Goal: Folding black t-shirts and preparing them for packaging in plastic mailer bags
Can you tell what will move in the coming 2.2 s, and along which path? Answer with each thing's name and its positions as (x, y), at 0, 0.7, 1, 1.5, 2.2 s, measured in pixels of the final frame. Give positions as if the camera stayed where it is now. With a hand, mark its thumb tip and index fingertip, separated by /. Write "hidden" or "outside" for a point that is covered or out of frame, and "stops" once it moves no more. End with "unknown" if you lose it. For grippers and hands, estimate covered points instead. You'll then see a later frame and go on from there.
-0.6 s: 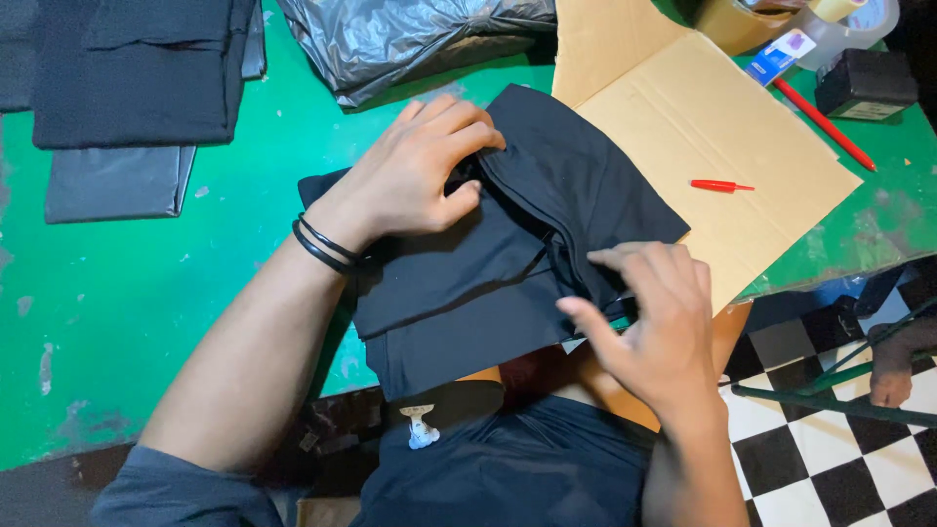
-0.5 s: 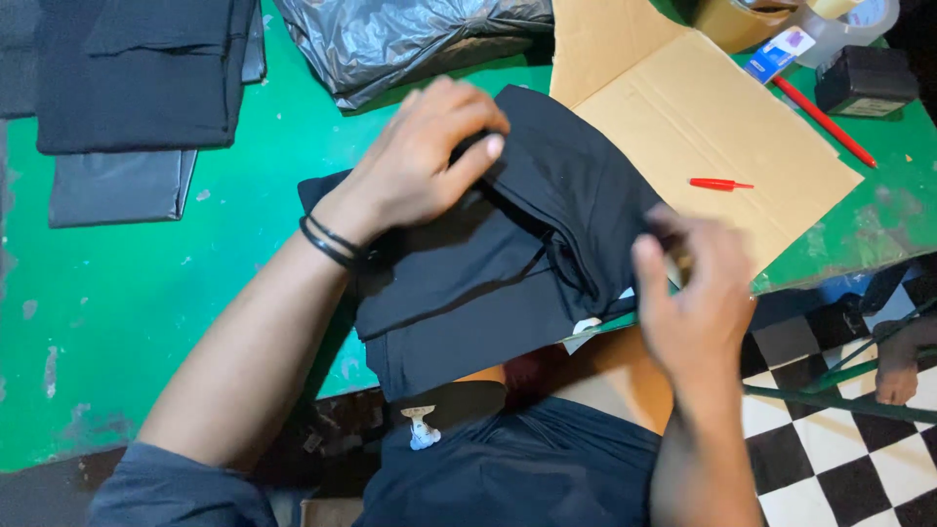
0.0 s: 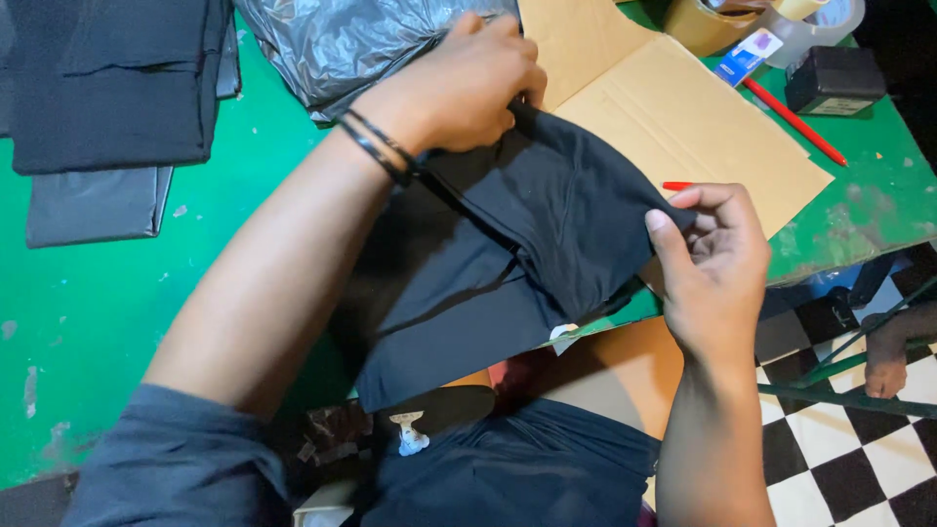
black t-shirt with white lettering: (505, 249) (437, 252) (442, 252) (433, 250) (427, 252)
left hand: (507, 119)/(526, 113) (360, 128)/(378, 108) (326, 206)/(317, 206) (329, 184)/(306, 153) (294, 177)/(261, 194)
right hand: (656, 214)/(677, 204) (512, 319)/(529, 301) (381, 374)/(375, 360) (397, 389)/(391, 367) (463, 343)/(430, 317)

